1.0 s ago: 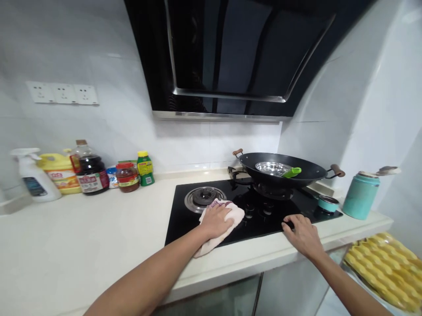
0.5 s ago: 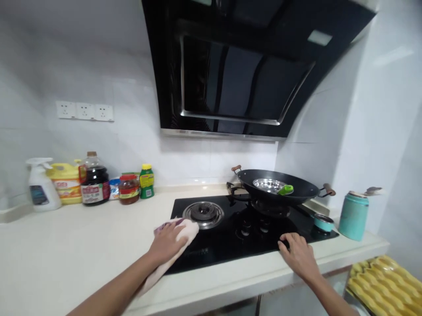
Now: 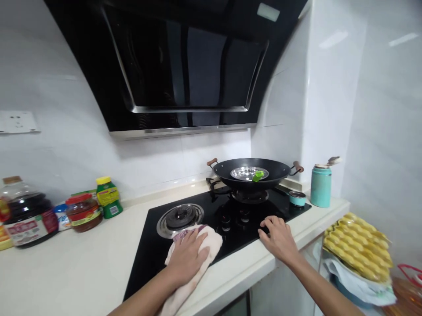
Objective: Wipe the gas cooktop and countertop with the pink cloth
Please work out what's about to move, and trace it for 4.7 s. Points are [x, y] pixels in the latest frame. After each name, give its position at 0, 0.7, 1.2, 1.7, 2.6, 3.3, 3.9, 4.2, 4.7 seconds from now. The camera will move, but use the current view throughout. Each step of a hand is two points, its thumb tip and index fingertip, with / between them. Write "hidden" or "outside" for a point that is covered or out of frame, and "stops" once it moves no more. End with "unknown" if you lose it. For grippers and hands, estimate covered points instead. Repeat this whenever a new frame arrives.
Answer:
pink cloth with purple pattern: [193, 258] [212, 254] [238, 257] [240, 261] hidden [248, 214] [232, 212] [233, 214] [235, 215]
left hand: [208, 248]/[208, 234] [225, 247]/[223, 234] [254, 244]/[248, 227] [214, 260]/[219, 238] [178, 278]/[189, 270] [180, 278]/[190, 268] stops
right hand: [262, 229]/[262, 228] [264, 226]/[263, 225] [253, 250]/[245, 241] [244, 242]/[242, 233] unknown

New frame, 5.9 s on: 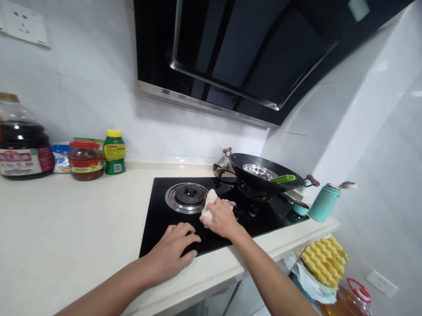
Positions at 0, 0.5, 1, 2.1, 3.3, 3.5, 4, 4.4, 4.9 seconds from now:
pink cloth with purple pattern: [214, 207] [241, 232] [264, 232] [251, 258] [270, 243] [260, 249] [180, 289] [161, 315] [103, 255]
left hand: [192, 250]/[202, 245] [194, 252]/[202, 245] [195, 252]/[203, 246] [196, 249]/[202, 243] [198, 255]/[204, 243] [188, 272]/[197, 257] [143, 290]/[146, 250] [154, 304]/[143, 248] [101, 231]/[99, 211]
right hand: [202, 219]/[208, 210] [237, 236]/[237, 218] [263, 231]/[265, 227] [239, 252]/[243, 257] [259, 222]/[255, 222] [246, 228]/[240, 227] [155, 269]/[156, 273] [163, 252]/[152, 265] [258, 221]/[251, 220]

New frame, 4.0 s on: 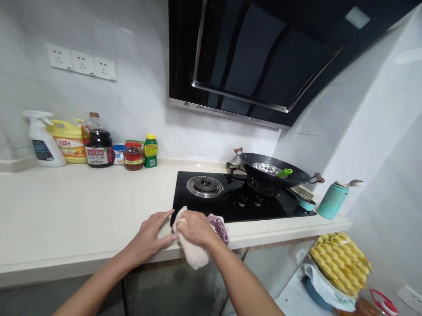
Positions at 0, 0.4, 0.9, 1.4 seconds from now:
pink cloth with purple pattern: [196, 238] [185, 245] [154, 206] [186, 216]
left hand: [174, 234]/[174, 213] [181, 237]/[173, 211] [154, 191]/[150, 182] [196, 215]/[199, 204]
right hand: [181, 223]/[181, 226] [186, 211]/[179, 218] [256, 204]/[252, 204] [284, 213]/[283, 214]

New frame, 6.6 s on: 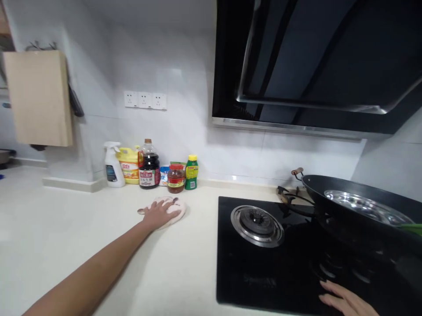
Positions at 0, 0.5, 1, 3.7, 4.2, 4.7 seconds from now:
pink cloth with purple pattern: [166, 211] [208, 196] [220, 207] [245, 199] [275, 208] [265, 219]
left hand: [179, 211]/[175, 204] [217, 194]/[212, 190] [229, 209]/[221, 200] [229, 246]/[232, 231] [228, 245]/[230, 237] [229, 242]/[230, 235]

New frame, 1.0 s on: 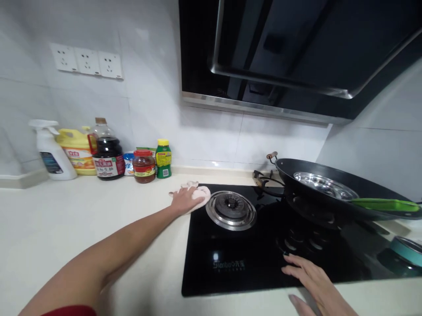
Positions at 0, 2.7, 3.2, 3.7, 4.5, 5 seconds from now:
pink cloth with purple pattern: [194, 197] [222, 186] [249, 192] [239, 205] [201, 252] [221, 246]
left hand: [204, 198]/[196, 188] [199, 238]/[203, 222] [199, 237]/[202, 228] [199, 234]/[201, 226] [187, 208]/[197, 212] [203, 239]/[204, 220]

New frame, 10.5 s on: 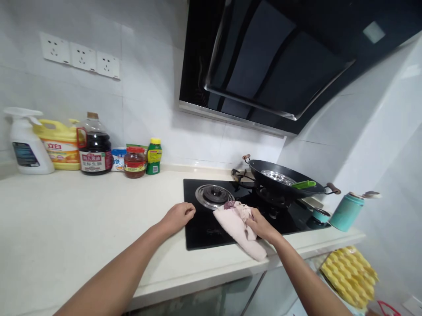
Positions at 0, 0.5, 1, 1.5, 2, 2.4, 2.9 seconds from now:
pink cloth with purple pattern: [239, 226] [234, 221] [188, 246] [271, 244] [201, 259] [233, 246] [315, 237]
right hand: [248, 219]/[243, 206] [217, 219]/[220, 206] [184, 270]/[178, 251] [273, 247]/[267, 243] [195, 287]/[196, 256] [231, 258]/[232, 246] [314, 224]/[311, 223]

